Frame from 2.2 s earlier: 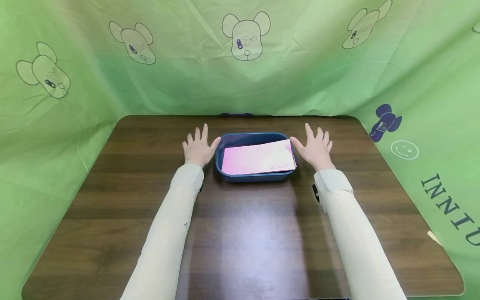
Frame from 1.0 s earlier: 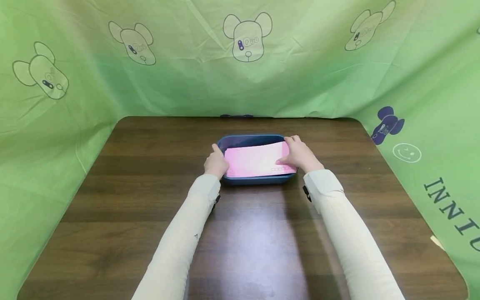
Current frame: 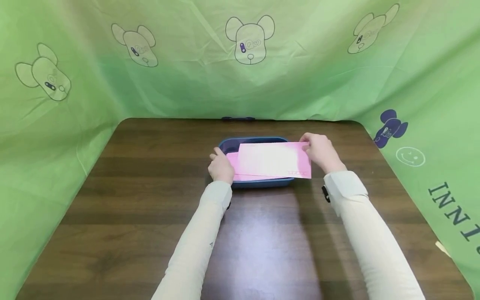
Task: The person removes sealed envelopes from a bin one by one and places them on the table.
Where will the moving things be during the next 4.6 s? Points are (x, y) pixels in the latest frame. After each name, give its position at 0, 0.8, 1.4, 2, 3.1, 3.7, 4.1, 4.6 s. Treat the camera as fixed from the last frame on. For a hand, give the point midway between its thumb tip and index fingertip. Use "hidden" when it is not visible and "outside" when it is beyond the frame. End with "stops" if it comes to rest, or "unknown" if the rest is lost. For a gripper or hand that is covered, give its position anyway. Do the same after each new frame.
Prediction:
pink envelope: (274, 159) (320, 135) (304, 146) (300, 142) (294, 141) stops
pink envelope: (235, 165) (235, 165) (235, 165) (235, 165) (262, 163) (264, 162) (267, 161) (280, 160)
right hand: (309, 145) (344, 159) (322, 170) (323, 165) (297, 144) (295, 148) (302, 144) (320, 143)

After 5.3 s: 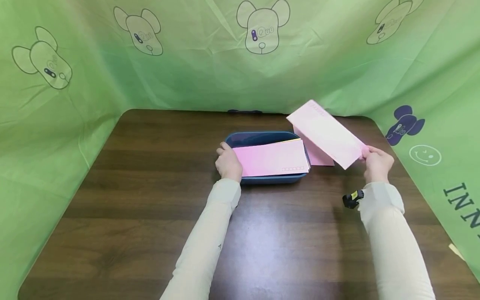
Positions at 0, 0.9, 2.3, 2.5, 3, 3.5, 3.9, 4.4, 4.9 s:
pink envelope: (326, 134) (348, 144) stops
right hand: (370, 149) (375, 163) (366, 164) (362, 160) (320, 136) (290, 148) (292, 150) (298, 150) (298, 148)

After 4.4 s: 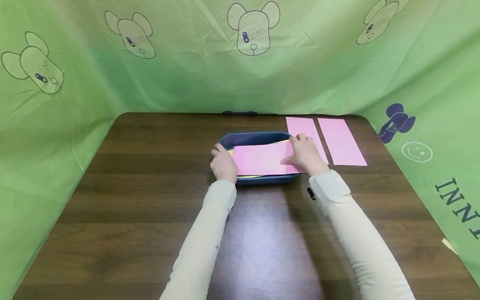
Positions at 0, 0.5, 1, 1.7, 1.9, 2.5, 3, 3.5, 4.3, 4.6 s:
pink envelope: (268, 158) (268, 158) (276, 157) (296, 160) (303, 164) (329, 187) (333, 201) (326, 203) stops
right hand: (291, 150) (291, 148) (301, 143) (330, 152) (342, 161) (363, 199) (364, 221) (356, 224) stops

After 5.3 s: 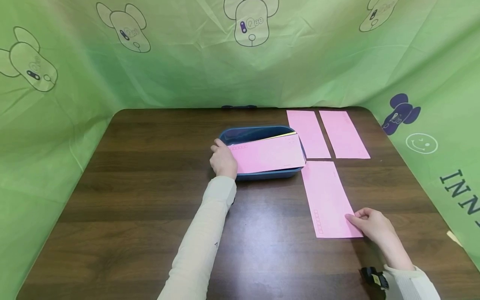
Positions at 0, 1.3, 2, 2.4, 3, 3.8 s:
right hand: (359, 219) (359, 219) (341, 187) (313, 160) (299, 144) (311, 144)

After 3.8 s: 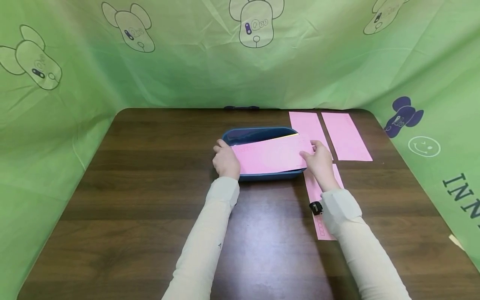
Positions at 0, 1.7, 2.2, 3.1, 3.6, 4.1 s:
pink envelope: (273, 154) (333, 170) (378, 184) (373, 202) stops
right hand: (314, 146) (386, 185) (426, 217) (412, 240) (413, 240) (416, 239)

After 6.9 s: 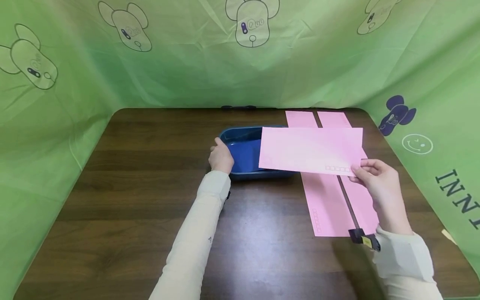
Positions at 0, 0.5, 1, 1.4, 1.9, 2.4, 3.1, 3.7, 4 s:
pink envelope: (311, 150) (291, 198) (277, 209) (271, 201) (266, 200) stops
right hand: (360, 167) (342, 211) (322, 218) (317, 216) (312, 213) stops

